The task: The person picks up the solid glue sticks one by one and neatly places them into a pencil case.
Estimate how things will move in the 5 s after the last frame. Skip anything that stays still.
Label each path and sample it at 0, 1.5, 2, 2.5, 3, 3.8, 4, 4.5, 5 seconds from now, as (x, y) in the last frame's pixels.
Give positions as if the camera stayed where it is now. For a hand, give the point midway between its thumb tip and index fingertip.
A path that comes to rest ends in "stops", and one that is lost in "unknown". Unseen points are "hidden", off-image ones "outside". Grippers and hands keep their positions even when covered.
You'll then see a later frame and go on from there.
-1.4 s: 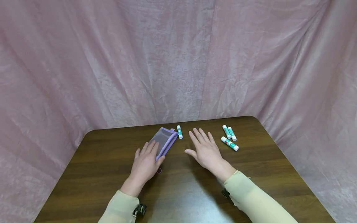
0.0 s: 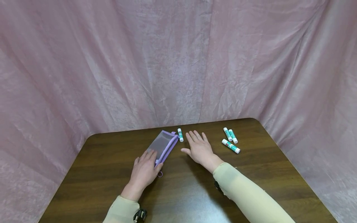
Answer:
right hand: (183, 141) (181, 139) (180, 139) (180, 139) (180, 138) (183, 137) (185, 138) (189, 138) (192, 137)

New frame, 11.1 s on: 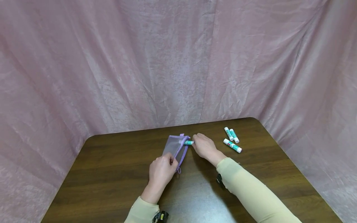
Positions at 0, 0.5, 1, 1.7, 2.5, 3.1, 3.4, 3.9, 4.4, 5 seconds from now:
white and green glue stick: (186, 142) (185, 142) (183, 142) (180, 141) (177, 141) stops
right hand: (192, 144) (191, 144) (189, 144) (187, 145) (184, 144) (184, 144) (187, 142) (193, 141) (197, 142) (203, 144)

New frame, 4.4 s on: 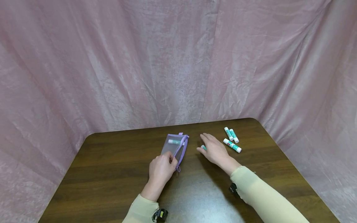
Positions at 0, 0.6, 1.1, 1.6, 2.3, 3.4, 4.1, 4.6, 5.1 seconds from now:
right hand: (197, 141) (203, 143) (210, 146) (213, 149) (212, 152) stops

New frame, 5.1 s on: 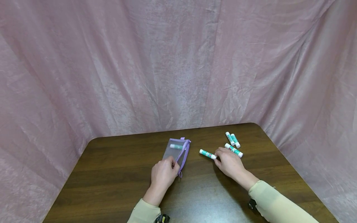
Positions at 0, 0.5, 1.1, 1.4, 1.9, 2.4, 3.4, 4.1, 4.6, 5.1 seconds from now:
white and green glue stick: (208, 154) (207, 154) (206, 152) (204, 152) (201, 153) (197, 152) (191, 152) (188, 151) (186, 151) (185, 150)
right hand: (213, 158) (212, 158) (211, 156) (210, 156) (207, 156) (204, 155) (198, 154) (194, 153) (193, 153) (191, 153)

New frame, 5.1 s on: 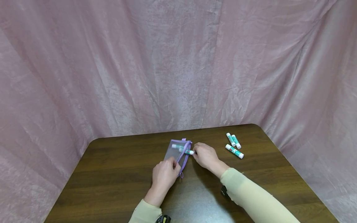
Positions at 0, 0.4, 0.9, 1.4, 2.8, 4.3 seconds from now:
white and green glue stick: (186, 151) (185, 149) (184, 149) (183, 149) (179, 148) (179, 149)

